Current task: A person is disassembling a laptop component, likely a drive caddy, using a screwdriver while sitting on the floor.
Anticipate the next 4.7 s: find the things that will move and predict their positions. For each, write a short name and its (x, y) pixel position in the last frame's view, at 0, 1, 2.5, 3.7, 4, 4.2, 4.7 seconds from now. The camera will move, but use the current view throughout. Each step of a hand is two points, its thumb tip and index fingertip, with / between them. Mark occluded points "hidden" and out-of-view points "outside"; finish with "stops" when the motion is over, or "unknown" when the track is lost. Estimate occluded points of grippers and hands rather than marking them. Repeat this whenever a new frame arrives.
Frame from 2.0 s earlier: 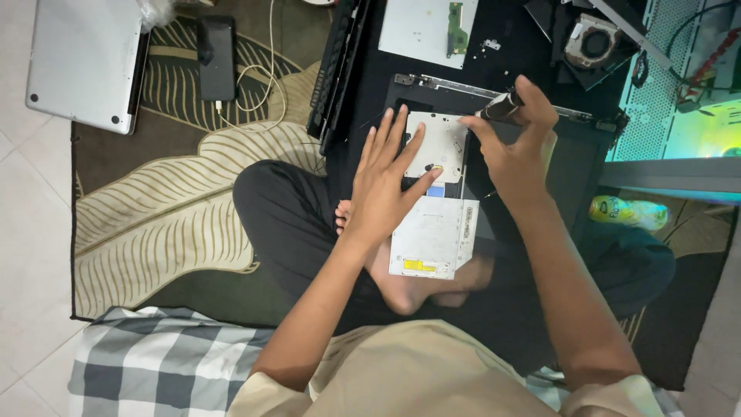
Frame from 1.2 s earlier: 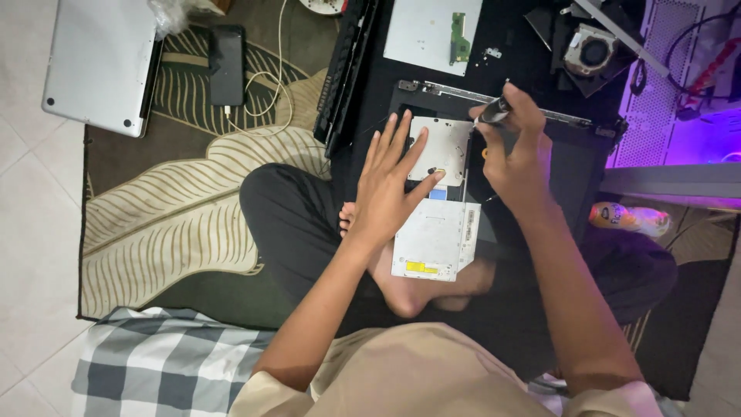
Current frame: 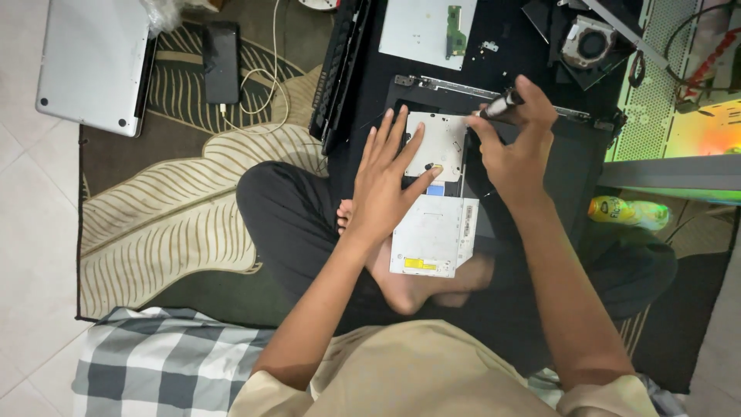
black and white screwdriver: (498, 107) (500, 105) (460, 14) (577, 268) (565, 275) (539, 275) (547, 228)
left hand: (438, 168)/(425, 121) (439, 169)/(426, 121) (406, 151)/(412, 118) (471, 264)/(480, 261) (460, 262)/(479, 262) (459, 262)/(470, 263) (457, 249)/(464, 231)
right hand: (471, 115)/(515, 82) (480, 117)/(524, 83) (445, 21)/outside (550, 261)/(653, 255) (532, 269)/(643, 269) (507, 271)/(600, 276) (511, 233)/(605, 207)

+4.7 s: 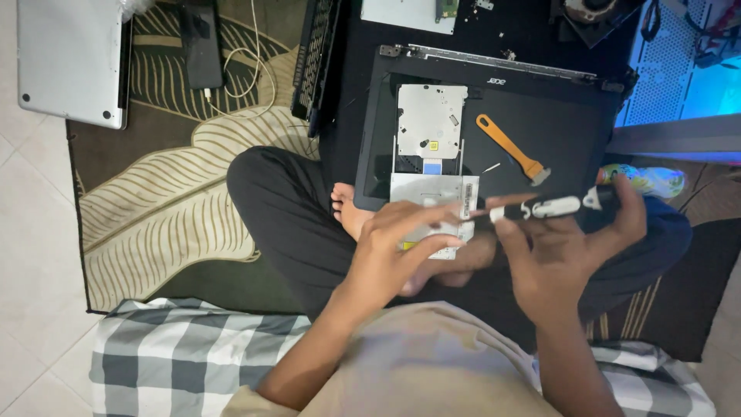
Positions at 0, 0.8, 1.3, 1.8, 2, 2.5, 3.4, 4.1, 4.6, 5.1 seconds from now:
black and white screwdriver: (544, 208) (481, 66) (470, 70) (465, 59) (464, 66) (463, 64) (470, 62) (468, 68) (475, 62) (473, 64)
left hand: (449, 233)/(456, 214) (434, 144)/(409, 94) (406, 137)/(408, 96) (412, 137)/(408, 95) (436, 147)/(408, 95) (444, 154)/(408, 95) (446, 155)/(387, 89) (447, 154)/(388, 89) stops
right hand: (506, 214)/(607, 184) (466, 79)/(513, 36) (446, 85)/(492, 42) (454, 76)/(486, 27) (443, 84)/(482, 39) (447, 81)/(482, 37) (443, 80)/(490, 29) (447, 89)/(482, 43) (443, 84)/(498, 33) (452, 82)/(495, 42)

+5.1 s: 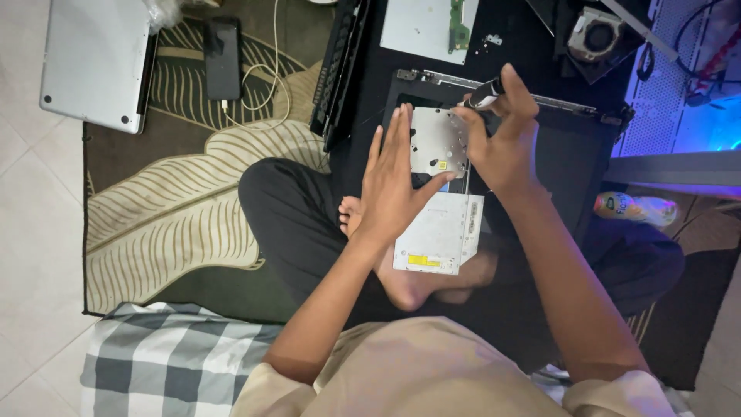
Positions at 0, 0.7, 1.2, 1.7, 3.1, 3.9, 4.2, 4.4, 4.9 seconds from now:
black and white screwdriver: (482, 94) (475, 95) (484, 76) (451, 21) (449, 20) (561, 207) (580, 243) (581, 251) (540, 203)
left hand: (456, 175)/(407, 111) (455, 175)/(408, 112) (453, 169)/(409, 109) (447, 164)/(415, 110) (445, 164)/(426, 120) (465, 229)/(465, 209) (469, 250)/(473, 241) (469, 251)/(472, 245) (453, 228)/(444, 200)
right hand: (461, 109)/(504, 76) (457, 110)/(494, 73) (461, 83)/(510, 38) (433, 28)/outside (433, 26)/outside (534, 203)/(641, 174) (548, 239)/(677, 218) (548, 246)/(674, 228) (506, 197)/(622, 183)

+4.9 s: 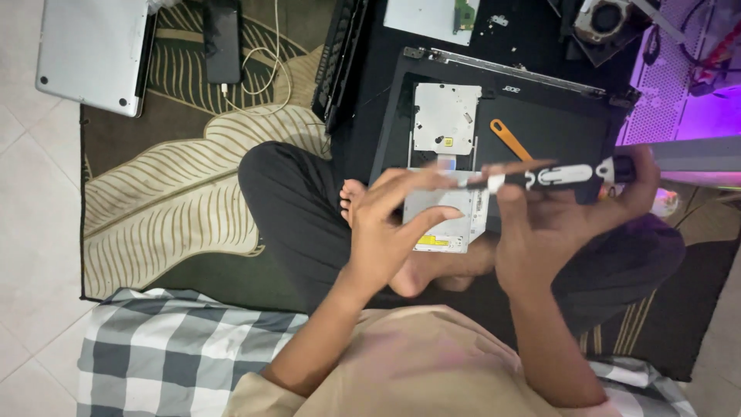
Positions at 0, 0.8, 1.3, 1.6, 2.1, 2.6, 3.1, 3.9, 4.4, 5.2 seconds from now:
black and white screwdriver: (544, 176) (453, 97) (459, 102) (459, 102) (450, 116) (428, 129) (447, 113) (436, 107) (434, 100) (435, 99)
left hand: (454, 205)/(446, 176) (420, 147)/(410, 117) (409, 145)/(410, 135) (408, 145)/(411, 137) (410, 148)/(413, 141) (416, 148)/(413, 143) (419, 150)/(411, 130) (424, 149)/(410, 118) stops
right hand: (509, 172)/(629, 152) (430, 109)/(477, 62) (434, 113)/(490, 64) (434, 113)/(492, 62) (429, 128)/(474, 86) (424, 142)/(441, 100) (427, 131)/(462, 92) (417, 121)/(448, 86) (420, 118)/(445, 76) (417, 118)/(447, 70)

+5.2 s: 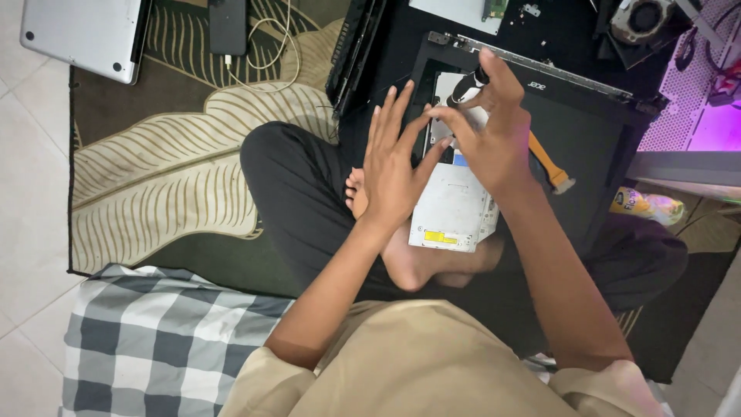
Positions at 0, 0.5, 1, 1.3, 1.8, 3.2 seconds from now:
black and white screwdriver: (463, 89) (458, 90) (454, 90) (448, 91) (461, 89) (461, 94)
right hand: (440, 108)/(482, 59) (444, 105)/(475, 60) (452, 106)/(477, 57) (442, 109)/(459, 59) (443, 110)/(483, 61) (443, 113)/(482, 70)

